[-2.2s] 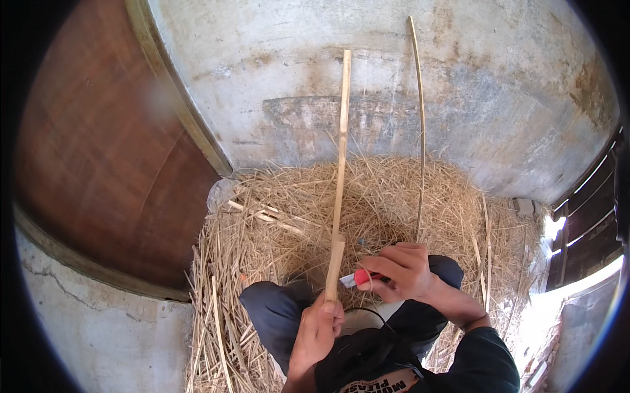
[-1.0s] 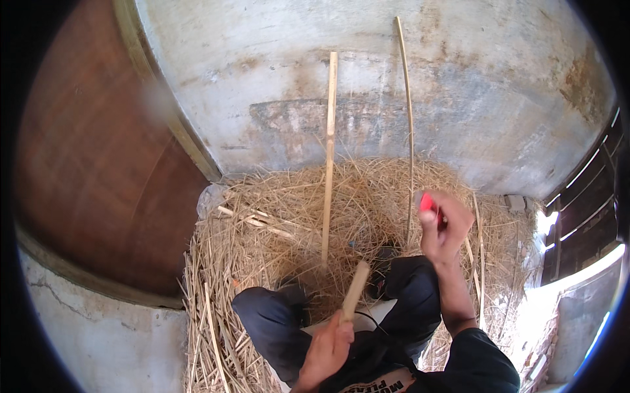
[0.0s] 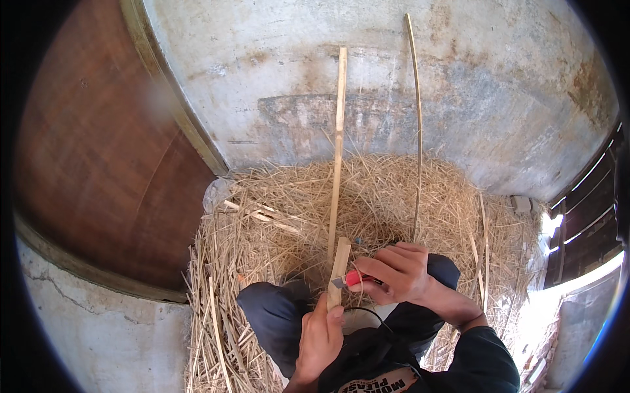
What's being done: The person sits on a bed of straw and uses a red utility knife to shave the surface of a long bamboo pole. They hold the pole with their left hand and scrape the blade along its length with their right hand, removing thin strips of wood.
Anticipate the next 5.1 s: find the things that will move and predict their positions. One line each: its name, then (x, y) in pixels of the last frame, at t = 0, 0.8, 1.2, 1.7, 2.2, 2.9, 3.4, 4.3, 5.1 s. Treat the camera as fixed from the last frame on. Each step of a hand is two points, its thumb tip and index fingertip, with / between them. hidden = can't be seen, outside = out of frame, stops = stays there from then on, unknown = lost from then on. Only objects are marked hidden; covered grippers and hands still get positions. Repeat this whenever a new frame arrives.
long split bamboo pole: (336, 285) (333, 285) (332, 281) (336, 294) (324, 290) (330, 289) (346, 281) (348, 320) (346, 320)
red utility knife: (358, 278) (353, 289) (352, 287) (380, 236) (353, 288) (354, 283) (378, 248) stops
left hand: (338, 302)/(339, 301) (331, 306)/(338, 316) (336, 305)/(335, 298) (336, 314)/(334, 309) (333, 311)/(321, 297) (339, 311)/(329, 305) (343, 297)/(344, 301) unknown
right hand: (352, 281)/(360, 264) (348, 299)/(351, 278) (350, 292)/(351, 274) (372, 241)/(380, 227) (345, 299)/(352, 278) (361, 269)/(369, 254) (361, 258)/(352, 244) (355, 255)/(350, 257) (355, 256)/(349, 258)

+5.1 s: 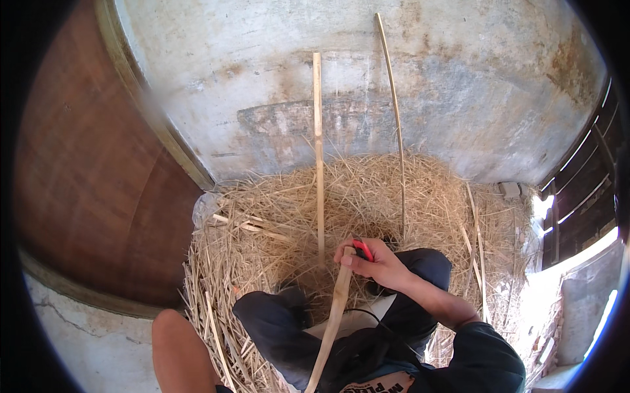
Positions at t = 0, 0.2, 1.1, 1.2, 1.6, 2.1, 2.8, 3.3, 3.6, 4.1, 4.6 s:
long split bamboo pole: (334, 322) (333, 322) (353, 261) (344, 249) (323, 249) (362, 254) (364, 156) (374, 154) (365, 152) (370, 153) (375, 154)
red utility knife: (363, 250) (362, 250) (445, 157) (454, 144) (479, 129) (484, 144) (365, 294) (352, 295) (351, 297) (353, 297) (359, 290)
right hand: (341, 259)/(335, 261) (340, 260)/(335, 261) (434, 139)/(418, 144) (449, 121)/(434, 123) (477, 104)/(463, 102) (492, 117)/(472, 114) (354, 307)/(358, 281) (344, 305)/(349, 279) (344, 305)/(348, 281) (345, 303)/(350, 281) (349, 298)/(355, 276)

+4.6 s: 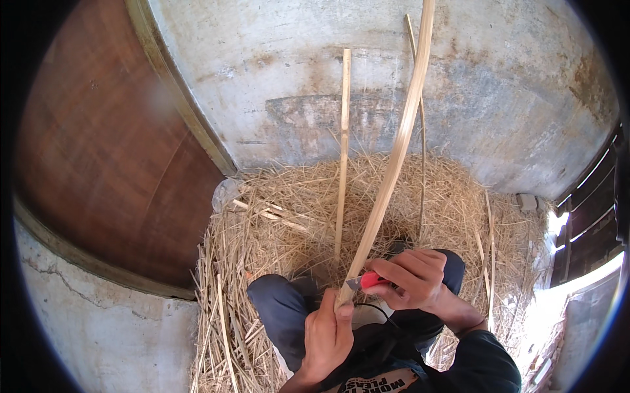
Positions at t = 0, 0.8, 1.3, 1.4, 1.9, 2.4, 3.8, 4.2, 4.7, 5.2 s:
long split bamboo pole: (400, 149) (395, 154) (395, 154) (394, 156) (399, 163) (416, 196) (406, 163) (409, 163) (407, 165) (418, 199)
red utility knife: (374, 279) (374, 277) (374, 278) (374, 277) (380, 270) (444, 198) (372, 294) (374, 291) (373, 291) (440, 202)
left hand: (346, 300)/(346, 304) (344, 306)/(343, 311) (347, 310)/(344, 312) (347, 311)/(344, 313) (345, 314)/(343, 319) (353, 330)/(349, 317) (352, 309)/(344, 306) (354, 311)/(345, 306) (350, 315)/(343, 309) (350, 327)/(344, 320)
right hand: (363, 286)/(371, 264) (365, 283)/(373, 261) (364, 283)/(372, 261) (364, 283)/(372, 261) (370, 276)/(380, 255) (431, 198)/(439, 182) (363, 301)/(371, 281) (365, 297)/(375, 277) (365, 296)/(374, 276) (430, 200)/(435, 186)

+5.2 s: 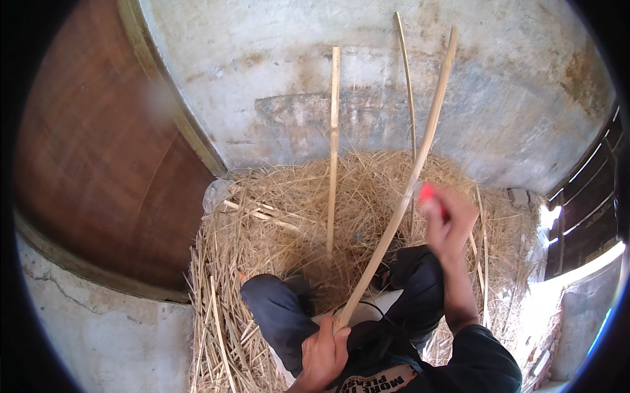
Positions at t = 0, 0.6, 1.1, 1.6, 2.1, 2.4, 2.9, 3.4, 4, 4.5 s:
long split bamboo pole: (408, 195) (378, 170) (399, 163) (403, 166) (401, 172) (398, 179) (395, 191) (381, 233) (394, 204) (379, 200)
red utility knife: (430, 197) (377, 267) (366, 286) (372, 282) (373, 281) (376, 274) (399, 236) (475, 128) (421, 193) (462, 181)
left hand: (345, 326)/(338, 319) (328, 311)/(328, 308) (342, 309)/(334, 302) (345, 313)/(335, 305) (342, 318)/(333, 311) (341, 323)/(332, 317) (337, 326)/(332, 319) (331, 345)/(329, 341) (325, 324)/(341, 339) (313, 323)/(332, 340)
right hand: (420, 195)/(425, 181) (367, 276)/(373, 257) (358, 298)/(366, 273) (362, 291)/(372, 269) (363, 287)/(374, 268) (367, 279)/(379, 260) (384, 243)/(397, 228) (474, 127)/(468, 132) (412, 199)/(405, 181) (451, 176)/(451, 167)

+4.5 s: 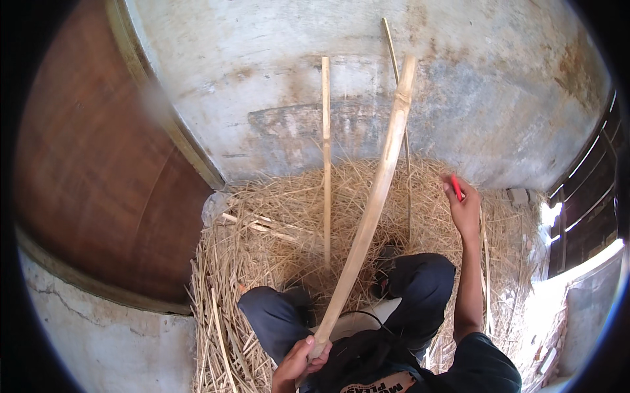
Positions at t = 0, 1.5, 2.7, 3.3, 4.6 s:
long split bamboo pole: (373, 210) (399, 191) (390, 180) (389, 184) (374, 232)
red utility knife: (457, 188) (408, 252) (370, 287) (373, 284) (414, 191)
left hand: (310, 334)/(330, 350) (346, 309)/(350, 314) (343, 308)/(338, 307) (341, 311)/(337, 311) (330, 341)/(330, 336)
right hand: (445, 183)/(446, 174) (383, 261)/(393, 225) (361, 296)/(369, 272) (364, 290)/(373, 268) (400, 194)/(408, 182)

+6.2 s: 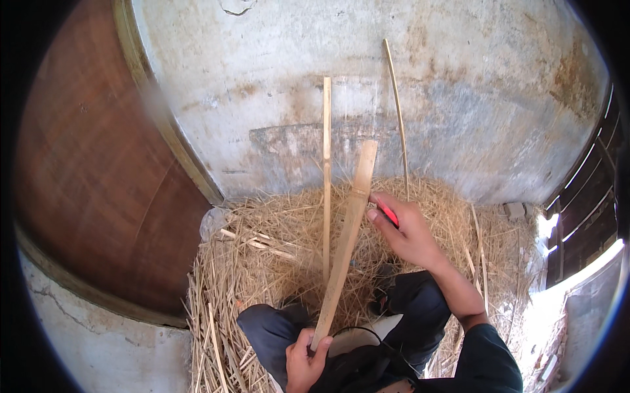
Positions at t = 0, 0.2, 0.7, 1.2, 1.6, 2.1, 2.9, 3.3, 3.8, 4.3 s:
long split bamboo pole: (346, 246) (348, 251) (335, 246) (340, 230) (355, 212) (366, 215) (372, 242) (366, 226) (363, 231) (371, 267)
red utility knife: (387, 211) (386, 216) (406, 208) (420, 205) (362, 292) (369, 285) (406, 242) (364, 291) (366, 282) (417, 196)
left hand: (329, 337)/(323, 335) (329, 340)/(323, 340) (311, 341)/(309, 346) (312, 335)/(319, 342) (326, 326)/(328, 329) (336, 329)/(327, 329) (337, 343)/(335, 344) (331, 333)/(333, 339) (327, 336)/(328, 337) (332, 358)/(331, 354)
right hand: (369, 218)/(365, 198) (385, 223)/(373, 206) (399, 211)/(386, 205) (403, 212)/(413, 182) (355, 303)/(359, 279) (360, 294)/(368, 272) (391, 250)/(396, 237) (356, 299)/(363, 278) (359, 289)/(365, 272) (410, 198)/(413, 190)

